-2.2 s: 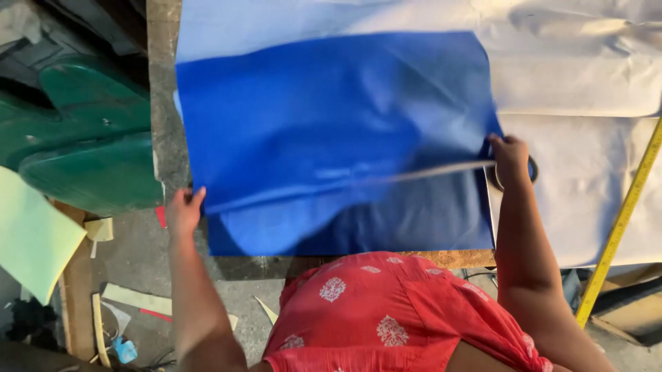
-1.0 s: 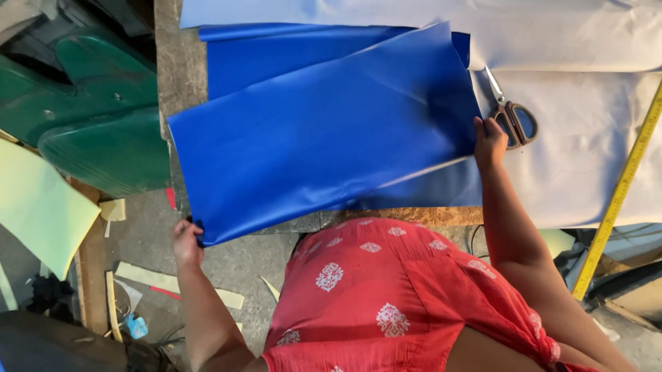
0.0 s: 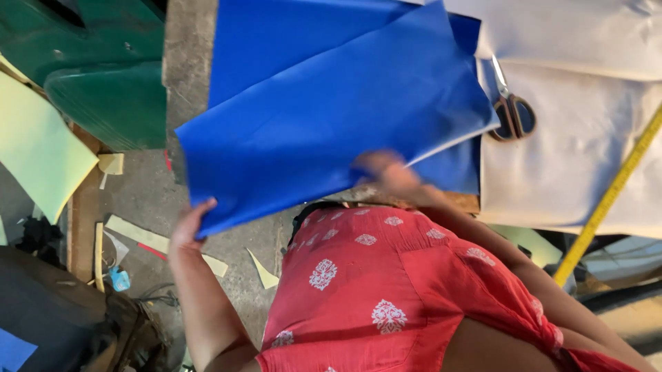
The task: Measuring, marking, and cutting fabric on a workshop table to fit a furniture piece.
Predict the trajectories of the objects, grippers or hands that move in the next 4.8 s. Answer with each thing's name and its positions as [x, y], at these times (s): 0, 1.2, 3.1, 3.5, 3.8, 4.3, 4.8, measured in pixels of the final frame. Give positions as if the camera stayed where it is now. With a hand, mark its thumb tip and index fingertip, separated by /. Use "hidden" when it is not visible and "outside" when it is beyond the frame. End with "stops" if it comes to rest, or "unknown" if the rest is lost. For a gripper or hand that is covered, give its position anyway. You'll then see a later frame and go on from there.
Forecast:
cut piece of blue fabric: [331, 124] [247, 278] outside outside outside stops
large blue fabric sheet with white backing: [574, 103] [574, 103] [574, 103] [574, 103] [574, 103] [574, 103] [541, 78]
long yellow ruler: [612, 191] [612, 191] [612, 191] [612, 191] [612, 191] [639, 140] [607, 167]
left hand: [222, 197]/[213, 192] [248, 317]/[240, 307] [571, 315]/[569, 293] [503, 213]/[500, 200] [488, 84]/[490, 73] [508, 11]/outside outside
right hand: [356, 184]/[353, 165] [397, 253]/[391, 247] outside outside [590, 203]/[597, 211] [549, 266]/[556, 282] [510, 316]/[513, 322]

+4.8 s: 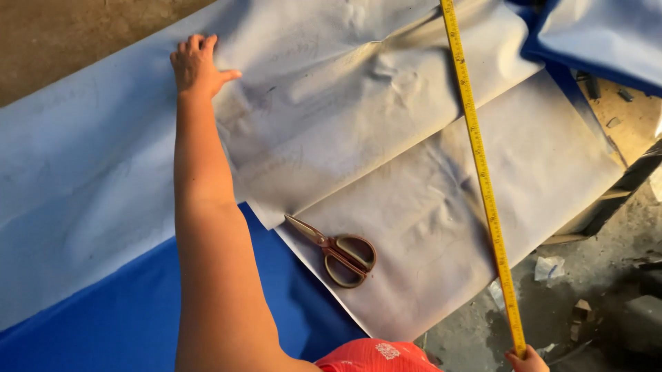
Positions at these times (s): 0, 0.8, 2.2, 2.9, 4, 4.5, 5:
large blue fabric sheet with white backing: [372, 145] hidden [415, 179] [425, 193] [451, 229] stops
scissors with brown handles: [334, 250] [334, 250] [334, 250] [334, 250] [229, 309] [224, 327] [224, 327]
long yellow ruler: [482, 170] [485, 181] [504, 270] [504, 270] [593, 263] [627, 277] [559, 290]
black pen: hidden [375, 151] [375, 151] [453, 165] [558, 198] outside [594, 257]
right hand: [503, 349]/[508, 350] [504, 335]/[506, 333] [370, 147]/[365, 129] [434, 172]/[435, 179] [515, 198]/[521, 191] outside/[623, 159] [544, 219]/[557, 229]

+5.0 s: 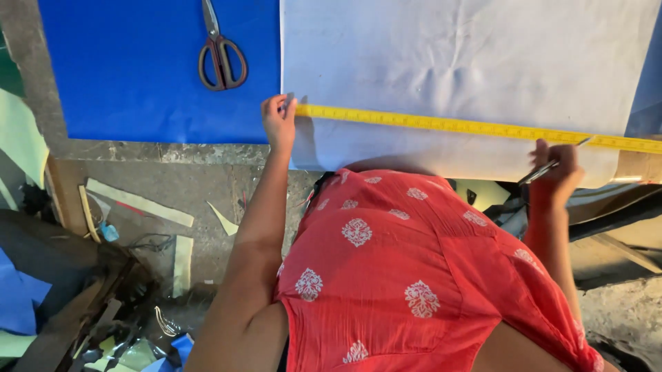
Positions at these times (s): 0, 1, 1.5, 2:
long yellow ruler: [491, 129] [471, 145] [555, 148] [552, 151]
black pen: [553, 162] [539, 148] outside outside
left hand: [294, 99]/[287, 96] [284, 136]/[278, 124] [289, 136]/[276, 126] [286, 138]/[268, 128]
right hand: [542, 138]/[545, 155] [534, 153]/[514, 137] outside [640, 160]/[650, 157]

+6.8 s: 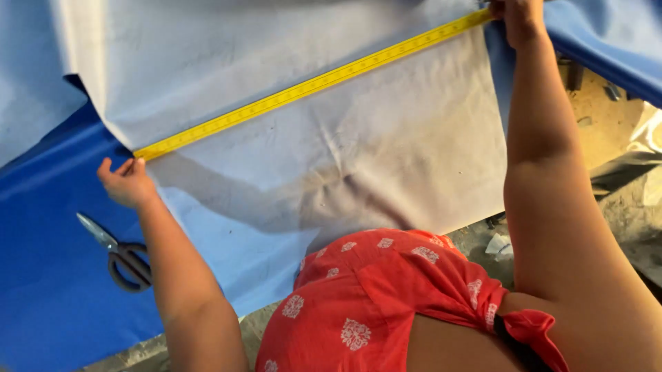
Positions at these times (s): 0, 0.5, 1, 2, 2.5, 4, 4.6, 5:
long yellow ruler: [336, 76] [340, 71] [349, 67] [472, 239] [478, 166] [484, 119] [459, 193] [453, 189]
black pen: hidden hidden hidden [487, 309] [471, 206] [482, 140] [501, 236] [513, 244]
left hand: [140, 157]/[104, 156] [142, 156]/[116, 155] [144, 155]/[124, 152] [370, 176]/[378, 164] [406, 217]/[413, 199] [422, 202]/[434, 184] [447, 153]/[448, 117] [449, 155]/[445, 117]

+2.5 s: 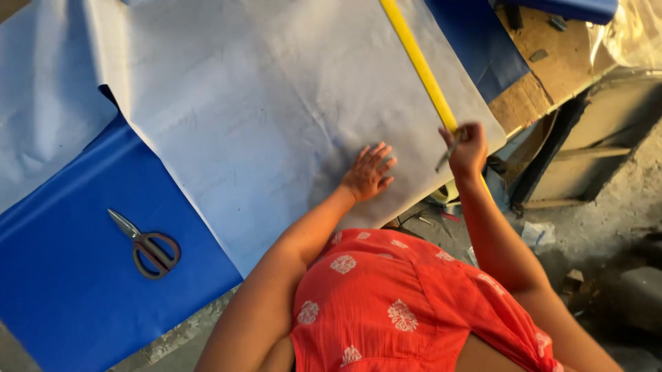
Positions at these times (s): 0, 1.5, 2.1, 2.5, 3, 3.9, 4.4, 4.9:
large blue fabric sheet with white backing: [290, 109] [290, 109] [290, 109] [284, 121] [288, 124] [278, 113] stops
long yellow ruler: [445, 112] [442, 71] [442, 149] [437, 149] [449, 157] [420, 95] [404, 70] [404, 62]
black pen: [449, 151] [445, 91] [493, 184] [507, 189] [525, 196] [578, 135] outside [486, 27]
left hand: [395, 178]/[397, 159] [406, 162]/[412, 140] [425, 117]/[414, 81] [425, 117]/[411, 81] [427, 117]/[411, 81] [434, 119]/[413, 78] [437, 123]/[417, 83] [438, 120]/[418, 77]
right hand: [437, 127]/[459, 126] [442, 71]/[454, 75] [470, 177]/[481, 174] [481, 158]/[465, 164] [483, 196]/[494, 185] [559, 111]/[555, 105] outside [473, 11]/[473, 14]

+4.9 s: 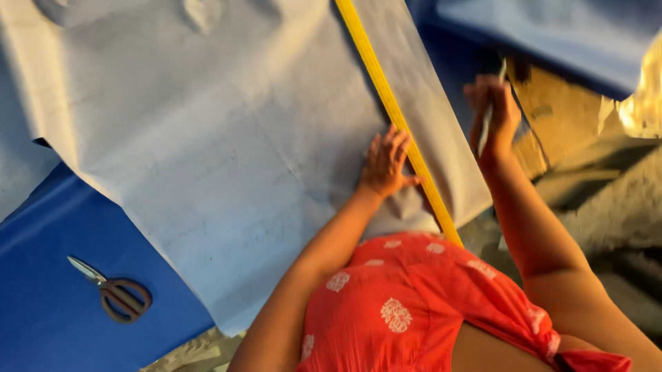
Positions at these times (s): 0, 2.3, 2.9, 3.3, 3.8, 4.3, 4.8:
large blue fabric sheet with white backing: [259, 139] [259, 139] [259, 139] [259, 139] [294, 177] [328, 214] [312, 223]
long yellow ruler: [396, 116] [436, 105] [472, 174] [486, 154] [497, 179] [490, 181] [443, 249]
black pen: [490, 109] outside [511, 244] [506, 229] [502, 212] [537, 287] [483, 234]
left hand: [427, 184]/[410, 136] [455, 137]/[435, 91] [455, 136]/[434, 93] [234, 235]/[208, 242] [204, 288]/[190, 293] [239, 329]/[238, 327] [215, 345]/[213, 344]
right hand: [478, 87]/[478, 90] outside/[413, 10] [494, 231]/[506, 230] [491, 213]/[512, 216] [485, 197]/[509, 199] [515, 277]/[537, 279] [471, 271]/[490, 273]

